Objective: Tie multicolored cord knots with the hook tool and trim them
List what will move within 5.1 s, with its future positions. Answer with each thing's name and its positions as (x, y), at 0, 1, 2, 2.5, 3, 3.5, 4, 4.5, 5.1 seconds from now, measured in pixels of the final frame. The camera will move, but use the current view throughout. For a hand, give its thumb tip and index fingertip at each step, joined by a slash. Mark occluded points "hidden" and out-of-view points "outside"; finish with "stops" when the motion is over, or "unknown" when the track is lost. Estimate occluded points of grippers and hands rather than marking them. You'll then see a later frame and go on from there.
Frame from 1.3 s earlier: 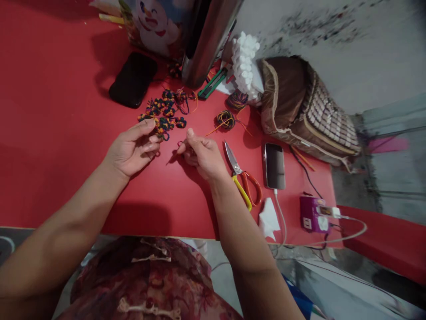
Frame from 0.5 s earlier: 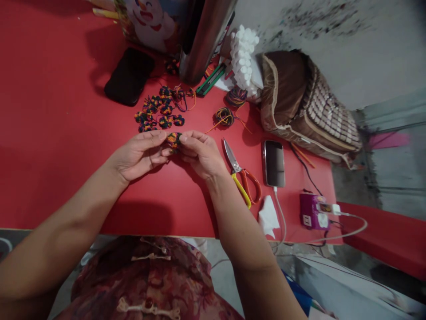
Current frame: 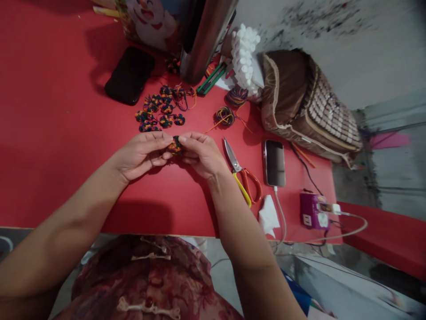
multicolored cord knot: (175, 146) (175, 142) (176, 143) (178, 143) (176, 140) (171, 145) (174, 145) (187, 137) (185, 144)
left hand: (182, 143)/(169, 147) (178, 146)/(167, 136) (179, 148)/(171, 143) (179, 146)/(172, 144) (176, 149)/(169, 144) (174, 150)/(166, 141) (176, 155)/(169, 140) (170, 146)/(169, 129) (185, 156)/(183, 141)
right hand: (174, 135)/(180, 144) (175, 140)/(182, 147) (174, 139)/(182, 146) (176, 136)/(186, 145) (183, 130)/(185, 141) (190, 130)/(194, 141) (197, 125)/(200, 135) (198, 122)/(204, 130) (191, 129)/(193, 139)

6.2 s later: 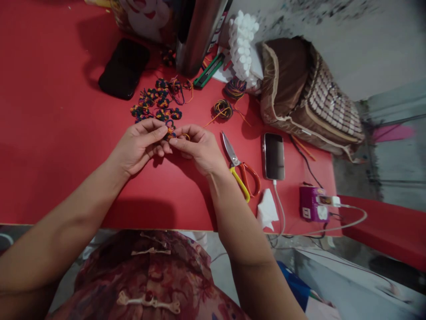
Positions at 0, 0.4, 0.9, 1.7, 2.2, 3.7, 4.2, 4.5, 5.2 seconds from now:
left hand: (174, 128)/(164, 131) (173, 136)/(165, 140) (171, 135)/(165, 137) (178, 148)/(171, 139) (179, 134)/(166, 142) (179, 130)/(164, 140) (182, 147)/(170, 144) (181, 146)/(170, 142) (180, 138)/(167, 139)
right hand: (163, 137)/(174, 136) (164, 144)/(175, 143) (168, 136)/(177, 142) (169, 131)/(179, 142) (168, 135)/(180, 142) (170, 133)/(182, 140) (172, 138)/(184, 146) (173, 140)/(182, 144) (168, 140)/(179, 141)

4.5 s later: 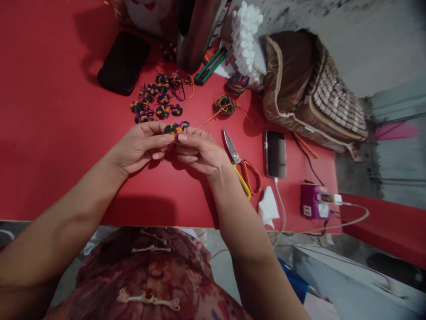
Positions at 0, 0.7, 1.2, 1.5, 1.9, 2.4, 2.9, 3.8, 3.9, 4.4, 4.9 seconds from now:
multicolored cord knot: (174, 131) (171, 127) (174, 130) (173, 130) (171, 126) (172, 127) (172, 126) (180, 122) (180, 120) (174, 126) (186, 140)
left hand: (181, 142)/(171, 138) (180, 134)/(167, 135) (185, 146)/(170, 138) (185, 144)/(168, 137) (180, 138)/(167, 133) (179, 132)/(172, 137) (178, 134)/(174, 139) (171, 125)/(169, 134) (155, 112)/(158, 122) (128, 110)/(127, 94) (169, 133)/(173, 112)
right hand: (173, 136)/(183, 141) (168, 135)/(179, 137) (173, 132)/(184, 140) (174, 128)/(184, 137) (177, 118)/(186, 124) (169, 132)/(173, 130) (169, 130)/(171, 130) (174, 124)/(178, 124) (175, 125)/(177, 120) (181, 129)/(176, 126) (189, 129)/(180, 120)

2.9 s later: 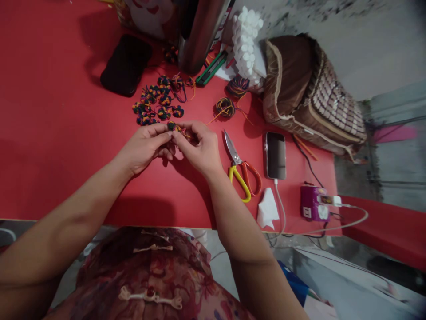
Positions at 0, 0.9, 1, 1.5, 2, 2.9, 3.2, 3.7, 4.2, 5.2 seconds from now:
multicolored cord knot: (174, 127) (182, 123) (182, 121) (176, 127) (187, 141) (168, 128) (161, 123) stops
left hand: (180, 135)/(175, 140) (172, 126)/(170, 135) (157, 113)/(160, 123) (130, 111)/(130, 96) (171, 134)/(174, 114) (170, 140)/(175, 114) (144, 115)/(139, 82) (146, 108)/(147, 96) (137, 115)/(142, 98) (146, 121)/(150, 109)
right hand: (170, 131)/(172, 131) (176, 125)/(179, 125) (176, 126)/(178, 122) (182, 130)/(177, 127) (190, 130)/(181, 121) (214, 126)/(211, 117) (183, 120)/(185, 107) (180, 116)/(180, 112) (185, 117)/(184, 112) (177, 114)/(170, 108)

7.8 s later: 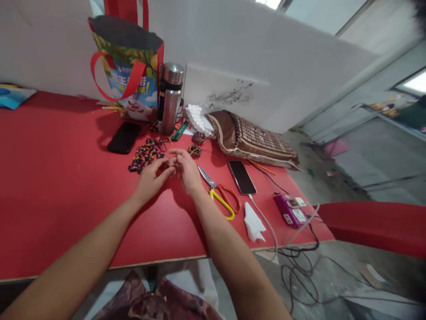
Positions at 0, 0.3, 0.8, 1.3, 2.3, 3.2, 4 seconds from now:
multicolored cord trailing from a small ball: (174, 161) (163, 166) (170, 157) (182, 153) (168, 178) (165, 179) (157, 179)
left hand: (175, 166)/(174, 164) (166, 163)/(167, 170) (166, 156)/(170, 158) (159, 155)/(155, 167) (167, 162)/(172, 157) (169, 173)/(168, 158) (150, 170)/(154, 145)
right hand: (174, 154)/(169, 151) (164, 165)/(165, 164) (176, 153)/(172, 159) (231, 145)/(235, 146) (178, 152)/(178, 155) (176, 151)/(177, 155) (162, 165)/(164, 178)

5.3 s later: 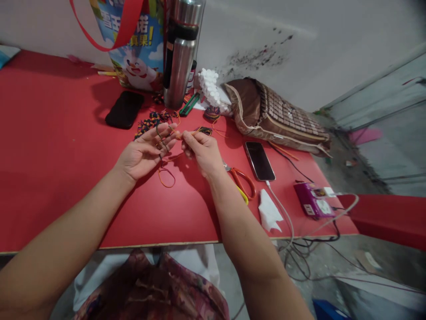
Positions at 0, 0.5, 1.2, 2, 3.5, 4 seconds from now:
left hand: (161, 154)/(164, 127) (183, 151)/(181, 157) (156, 119)/(164, 119) (170, 133)/(171, 137) (161, 139)/(161, 127) (167, 145)/(171, 134)
right hand: (180, 127)/(180, 140) (187, 123)/(182, 133) (169, 136)/(173, 149) (168, 141)/(171, 150) (193, 125)/(190, 145) (207, 167)/(205, 160)

